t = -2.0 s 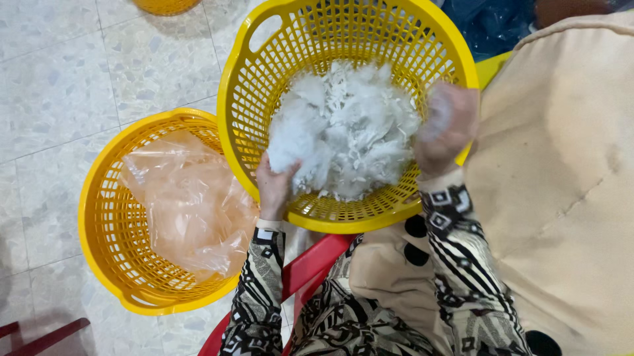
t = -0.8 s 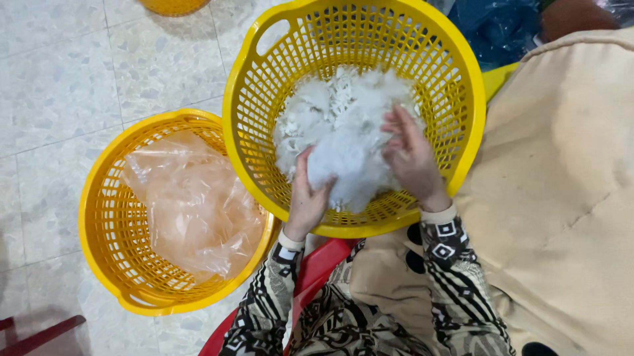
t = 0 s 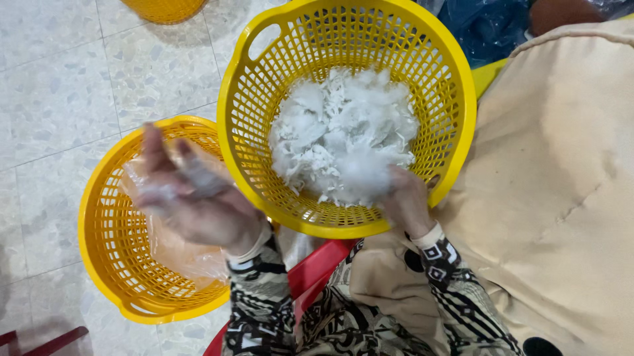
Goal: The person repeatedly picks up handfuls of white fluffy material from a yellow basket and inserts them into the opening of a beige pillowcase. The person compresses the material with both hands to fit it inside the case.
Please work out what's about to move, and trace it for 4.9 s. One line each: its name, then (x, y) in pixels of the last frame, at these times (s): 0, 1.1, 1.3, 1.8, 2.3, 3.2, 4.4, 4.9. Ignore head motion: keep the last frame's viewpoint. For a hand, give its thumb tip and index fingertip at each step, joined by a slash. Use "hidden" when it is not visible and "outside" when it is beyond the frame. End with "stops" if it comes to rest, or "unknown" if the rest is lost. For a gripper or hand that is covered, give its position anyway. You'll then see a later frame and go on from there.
white fluffy stuffing: (347, 143) (347, 134) (347, 132) (354, 133) (350, 129) (350, 132) (344, 126) (344, 128)
left hand: (166, 192)/(207, 177) (357, 172)/(363, 153) (346, 168)/(358, 153) (337, 145)/(349, 133) (296, 135)/(273, 114) (302, 105)/(317, 113) (256, 119)/(252, 100) (329, 144)/(335, 137)
right hand: (378, 187)/(377, 175) (368, 174)/(361, 161) (367, 178)/(360, 171) (370, 177)/(372, 177) (452, 133)/(453, 126) (354, 177)/(350, 171) (388, 160)/(406, 133) (354, 186)/(346, 157)

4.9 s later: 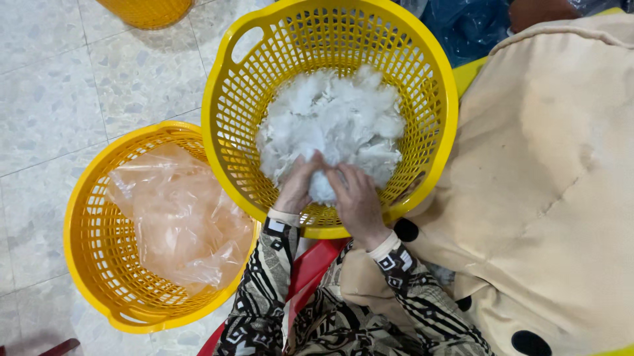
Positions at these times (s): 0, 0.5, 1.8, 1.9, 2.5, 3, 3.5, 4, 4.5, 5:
white fluffy stuffing: (330, 136) (329, 147) (333, 146) (334, 148) (343, 143) (343, 146) (335, 139) (329, 146) (326, 144) (330, 149)
left hand: (316, 153)/(322, 146) (333, 179)/(333, 169) (267, 124)/(269, 129) (266, 129)/(261, 127) (335, 151)/(344, 143) (288, 152)/(294, 137) (336, 184)/(335, 181) (307, 156)/(316, 152) (337, 172)/(337, 160) (308, 189)/(310, 174)
right hand: (341, 193)/(332, 165) (358, 150)/(362, 137) (423, 155)/(423, 150) (441, 156)/(444, 150) (415, 152)/(414, 150) (472, 153)/(470, 144) (383, 173)/(391, 133) (330, 183)/(342, 147) (345, 146)/(350, 147) (410, 72)/(420, 75)

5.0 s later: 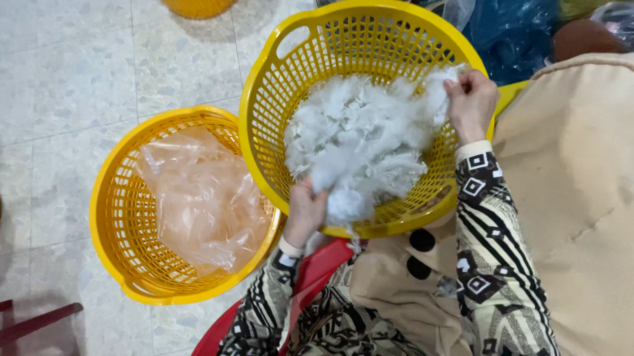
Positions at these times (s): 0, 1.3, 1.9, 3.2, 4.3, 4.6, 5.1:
white fluffy stuffing: (355, 148) (351, 147) (354, 135) (349, 135) (343, 145) (344, 135) (344, 148)
left hand: (330, 183)/(333, 169) (214, 112)/(224, 107) (351, 171)/(342, 157) (298, 128)/(296, 146) (318, 165)/(324, 163) (322, 153)/(331, 143) (240, 124)/(262, 123)
right hand: (443, 85)/(452, 89) (374, 182)/(375, 184) (354, 184)/(365, 157) (427, 141)/(432, 129) (425, 104)/(432, 93) (346, 170)/(350, 134) (355, 198)/(354, 186)

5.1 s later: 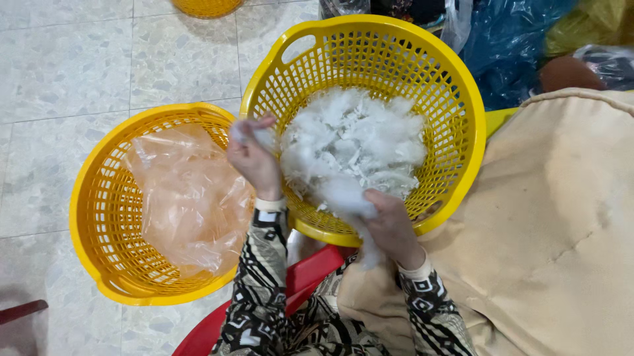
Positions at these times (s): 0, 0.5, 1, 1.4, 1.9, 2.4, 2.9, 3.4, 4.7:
white fluffy stuffing: (351, 156) (361, 142) (358, 151) (357, 146) (352, 148) (354, 145) (355, 148) (361, 144) (369, 154)
left hand: (251, 123)/(272, 124) (353, 172)/(347, 156) (340, 161)/(344, 154) (341, 155)/(341, 152) (300, 143)/(298, 143) (344, 155)/(339, 163) (307, 147)/(299, 150) (348, 167)/(354, 170) (311, 162)/(316, 127)
right hand: (356, 207)/(357, 194) (373, 178)/(410, 148) (367, 182)/(382, 163) (358, 184)/(359, 185) (391, 169)/(399, 156) (360, 172)/(358, 173) (398, 156)/(410, 135) (357, 170)/(356, 171) (403, 171)/(406, 162)

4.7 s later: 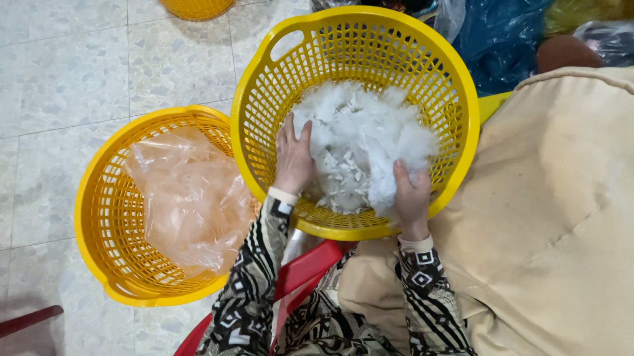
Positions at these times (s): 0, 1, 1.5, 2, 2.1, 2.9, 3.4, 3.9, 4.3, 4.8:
white fluffy stuffing: (363, 148) (354, 144) (349, 149) (351, 145) (352, 149) (358, 144) (360, 151) (356, 144) (356, 146) (352, 150)
left hand: (306, 160)/(308, 126) (367, 172)/(366, 167) (338, 187)/(335, 182) (322, 165)/(337, 169) (309, 158)/(325, 149) (336, 161)/(336, 149) (289, 132)/(283, 129) (367, 179)/(362, 167) (348, 197)/(354, 178) (327, 195)/(330, 184)
right hand: (398, 164)/(400, 155) (382, 143)/(379, 148) (481, 78)/(477, 90) (347, 180)/(345, 160) (339, 187)/(336, 178) (374, 173)/(383, 156) (394, 189)/(397, 189) (372, 168)/(373, 166) (390, 135)/(388, 123) (432, 78)/(428, 80)

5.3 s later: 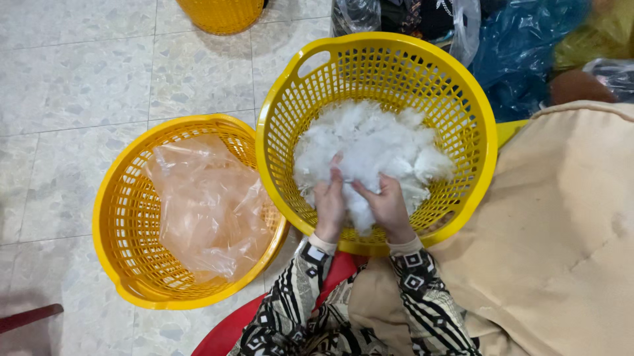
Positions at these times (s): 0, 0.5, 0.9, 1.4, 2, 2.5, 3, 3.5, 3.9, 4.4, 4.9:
white fluffy stuffing: (367, 160) (380, 167) (367, 160) (365, 161) (349, 175) (359, 164) (363, 160) (360, 157) (358, 163) (352, 164) (349, 164)
left hand: (332, 169)/(339, 156) (321, 140)/(321, 112) (373, 192)/(372, 182) (361, 210)/(367, 197) (319, 228)/(325, 212) (335, 171)/(338, 174) (278, 107)/(276, 95) (361, 188)/(357, 170) (343, 177)/(347, 180) (318, 174)/(313, 175) (296, 160)/(312, 164)
right hand: (353, 191)/(355, 180) (402, 194)/(410, 178) (382, 187)/(389, 185) (404, 145)/(398, 156) (426, 115)/(431, 120) (344, 192)/(353, 191) (379, 197)/(385, 187) (361, 206)/(375, 178) (373, 179)/(373, 178) (431, 142)/(433, 134) (344, 211)/(336, 202)

